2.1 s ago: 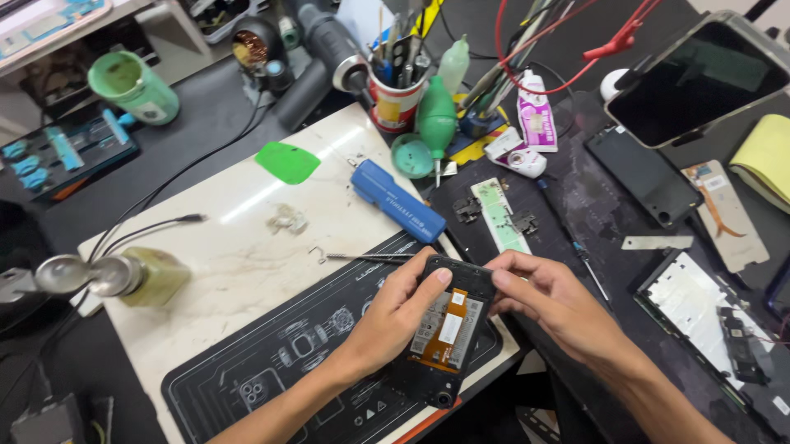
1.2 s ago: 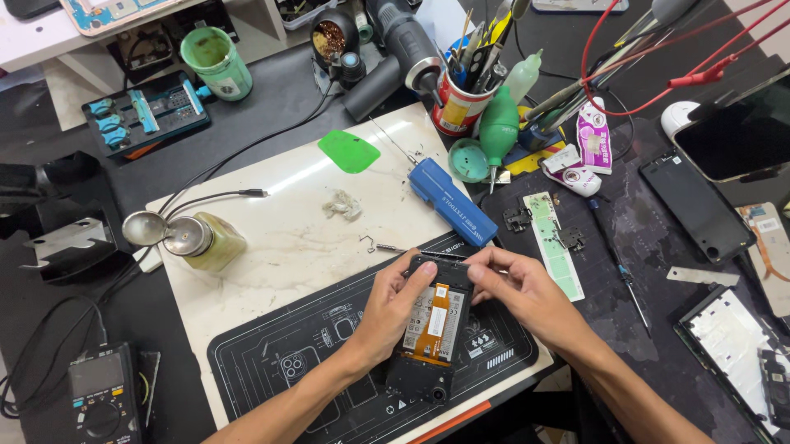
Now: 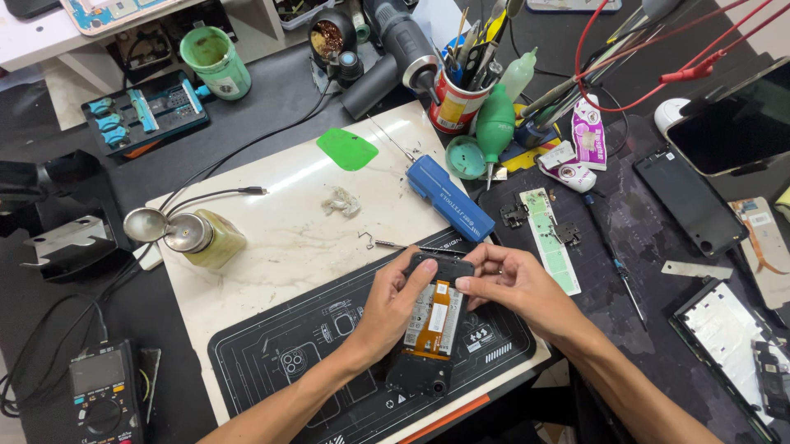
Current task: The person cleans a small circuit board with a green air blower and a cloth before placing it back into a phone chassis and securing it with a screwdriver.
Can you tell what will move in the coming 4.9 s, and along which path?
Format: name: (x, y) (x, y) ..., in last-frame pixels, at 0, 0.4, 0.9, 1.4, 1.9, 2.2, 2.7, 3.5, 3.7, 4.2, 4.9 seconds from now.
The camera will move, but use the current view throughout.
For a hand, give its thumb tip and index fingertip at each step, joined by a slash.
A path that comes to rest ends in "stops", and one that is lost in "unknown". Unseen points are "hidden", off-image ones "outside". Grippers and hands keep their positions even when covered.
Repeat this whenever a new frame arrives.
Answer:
open black phone chassis with orange flex cable: (430, 324) (431, 322) (433, 311) (421, 306) (423, 303) (425, 307) (424, 305) (485, 299) (496, 296) stops
blue rotary tool with thin metal rod: (449, 199) (449, 199) (410, 164) (335, 152) (349, 154) stops
black and silver precision screwdriver: hidden hidden hidden hidden (500, 65) (500, 57) (631, 115) (694, 210) (694, 209) (690, 199) (677, 195)
left hand: (431, 263)/(440, 270) (425, 259)/(439, 263) (428, 253)/(432, 265) (399, 247)/(413, 254) (406, 246)/(422, 250) (407, 249)/(423, 250) (402, 249)/(407, 234) (485, 243)/(492, 251) (503, 241)/(508, 252) stops
right hand: (463, 284)/(460, 276) (479, 228)/(490, 220) (399, 185)/(406, 143) (328, 171)/(330, 126) (499, 75)/(505, 57) (495, 63)/(504, 47) (622, 128)/(641, 107) (663, 206)/(683, 152) (661, 206)/(678, 151) (658, 195)/(696, 138) (651, 192)/(684, 152)

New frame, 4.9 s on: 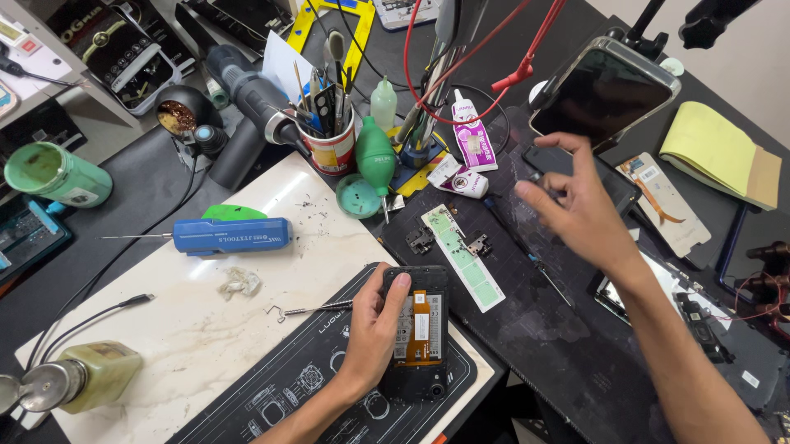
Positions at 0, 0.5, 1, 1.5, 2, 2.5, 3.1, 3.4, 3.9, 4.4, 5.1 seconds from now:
black and silver precision screwdriver: (544, 187) (528, 198) (501, 201) (477, 202) (480, 201) (467, 235) (468, 256) (467, 257) (454, 254) (462, 280) (458, 290)
left hand: (404, 278)/(418, 284) (406, 277)/(415, 284) (401, 275)/(415, 283) (394, 273)/(406, 280) (400, 278)/(406, 258) (419, 287)/(426, 279) (425, 293)/(424, 294) (425, 294)/(426, 293) (427, 297)/(419, 280) (404, 276)/(409, 264) (405, 277)/(410, 265)
right hand: (521, 191)/(539, 146) (505, 201)/(522, 166) (499, 217)/(492, 191) (471, 214)/(470, 195) (476, 212)/(476, 196) (471, 242)/(468, 221) (469, 268)/(466, 242) (468, 271)/(465, 243) (464, 272)/(473, 218) (464, 292)/(484, 275) (452, 309)/(467, 299)

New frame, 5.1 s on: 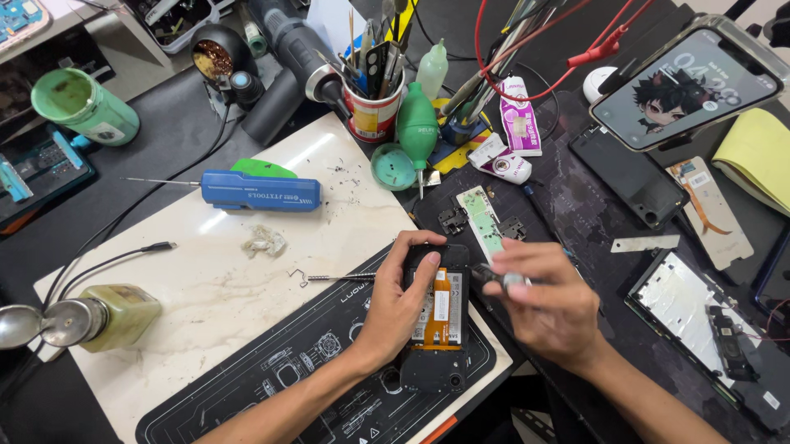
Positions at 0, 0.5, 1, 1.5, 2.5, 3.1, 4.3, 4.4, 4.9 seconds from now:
open black phone chassis with orange flex cable: (437, 316) (438, 316) (437, 317) (439, 315) (436, 318) (447, 329) (323, 390) (322, 384) (345, 366)
black and silver precision screwdriver: (496, 277) (498, 280) (498, 273) (501, 270) (488, 265) (493, 259) (479, 226) (493, 205) (397, 37)
slim metal pry tool: (355, 277) (355, 277) (355, 277) (355, 277) (355, 277) (355, 277) (397, 246) (405, 225) (378, 89)
left hand: (437, 257)/(442, 246) (437, 259)/(441, 250) (436, 261)/(439, 250) (435, 257)/(435, 250) (430, 255)/(431, 249) (437, 258)/(435, 247) (400, 320)/(396, 296) (405, 312)/(397, 284) (421, 308)/(407, 266)
right hand: (484, 296)/(508, 287) (489, 293)/(521, 283) (496, 284)/(520, 276) (505, 285)/(525, 279) (482, 286)/(515, 262) (491, 279)/(527, 249) (444, 243)/(446, 235) (455, 223)/(459, 216) (402, 54)/(407, 49)

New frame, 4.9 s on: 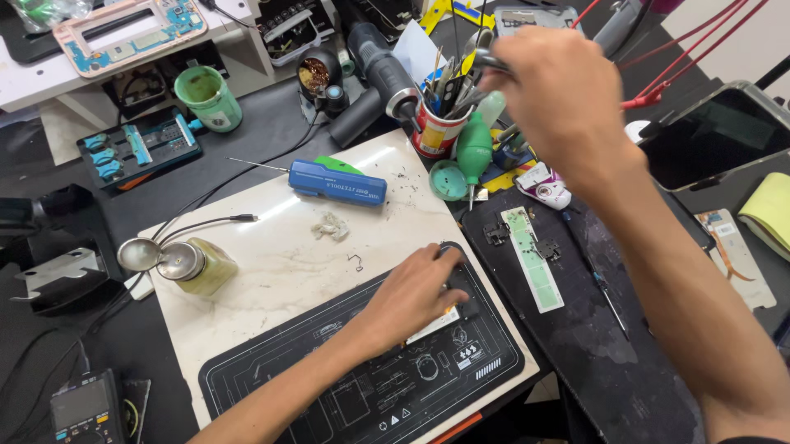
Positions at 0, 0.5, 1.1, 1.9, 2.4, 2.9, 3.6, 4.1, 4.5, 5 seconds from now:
open black phone chassis with orange flex cable: (417, 322) (430, 299) (439, 293) (449, 295) (449, 295) (449, 295) (449, 295) (449, 295) (449, 295) (438, 302)
black and silver precision screwdriver: (491, 62) (463, 42) (571, 164) (644, 241) (706, 261) (758, 322) (741, 437) (697, 419) (722, 355) (533, 265)
left hand: (468, 303)/(458, 264) (469, 334)/(487, 271) (476, 332)/(486, 274) (524, 273)/(540, 256) (583, 286)/(581, 298) (590, 304)/(575, 302) (611, 333)/(604, 303) (604, 313)/(594, 297) (592, 302)/(591, 274) (479, 323)/(478, 287)
right hand: (494, 76)/(498, 72) (449, 60)/(471, 48) (534, 162)/(576, 177) (633, 259)/(637, 235) (696, 274)/(716, 246) (749, 331)/(781, 315) (737, 438)/outside (678, 415)/(744, 418) (694, 346)/(765, 338) (532, 279)/(569, 256)

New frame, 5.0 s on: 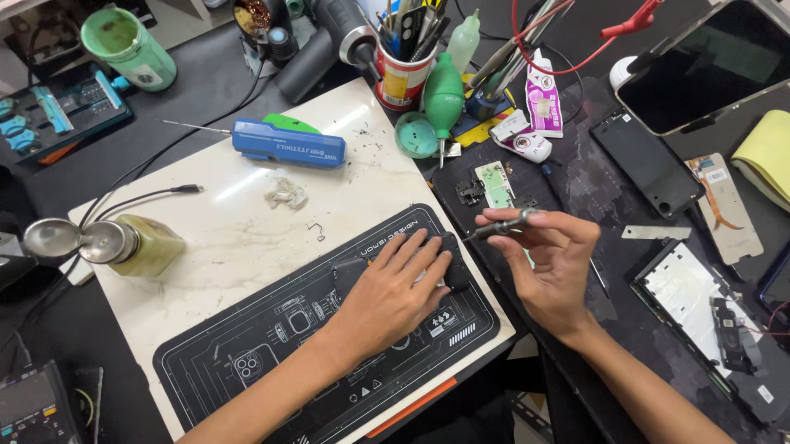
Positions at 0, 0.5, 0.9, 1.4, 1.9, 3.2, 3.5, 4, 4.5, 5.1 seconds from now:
black and silver precision screwdriver: (499, 227) (497, 219) (503, 215) (500, 212) (506, 207) (510, 236) (501, 242) (501, 248) (499, 244) (497, 239)
left hand: (445, 290)/(443, 252) (441, 284)/(453, 243) (443, 278)/(454, 242) (439, 275)/(453, 237) (463, 315)/(441, 233) (454, 293)/(438, 239) (446, 284)/(433, 241) (447, 276)/(432, 235) (448, 276)/(435, 239) (436, 278)/(446, 252)
right hand: (499, 241)/(535, 214) (496, 233)/(529, 205) (502, 228)/(538, 196) (499, 225)/(536, 193) (504, 220)/(542, 185) (481, 251)/(471, 232) (472, 256)/(464, 241) (467, 255)/(463, 239) (465, 254)/(464, 242) (465, 246)/(469, 251)

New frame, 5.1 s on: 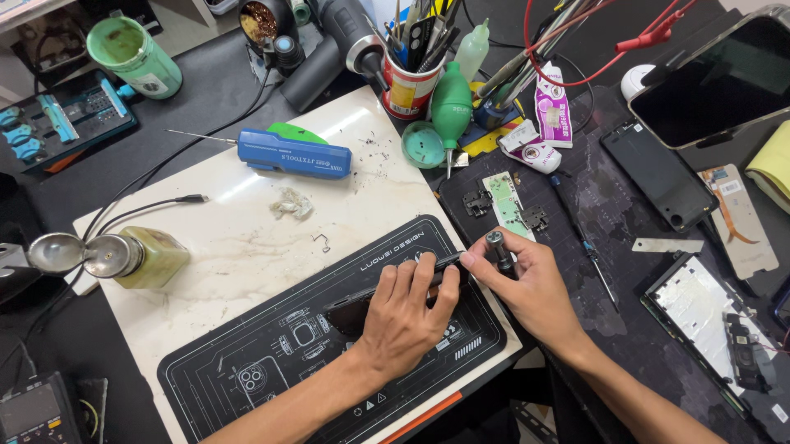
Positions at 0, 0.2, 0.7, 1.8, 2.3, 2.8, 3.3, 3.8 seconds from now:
black and silver precision screwdriver: (501, 253) (501, 256) (496, 259) (492, 246) (484, 247) (480, 252) (484, 247) (478, 253)
left hand: (439, 291)/(449, 266) (448, 292)/(449, 263) (455, 299)/(444, 260) (461, 308)/(454, 267) (460, 309)/(459, 266) stops
right hand: (468, 260)/(472, 265) (466, 262)/(474, 265) (466, 265)/(461, 255) (496, 258)/(520, 228) (489, 262)/(504, 239) (484, 263)/(502, 246) (490, 258)/(509, 241) (485, 264)/(499, 250)

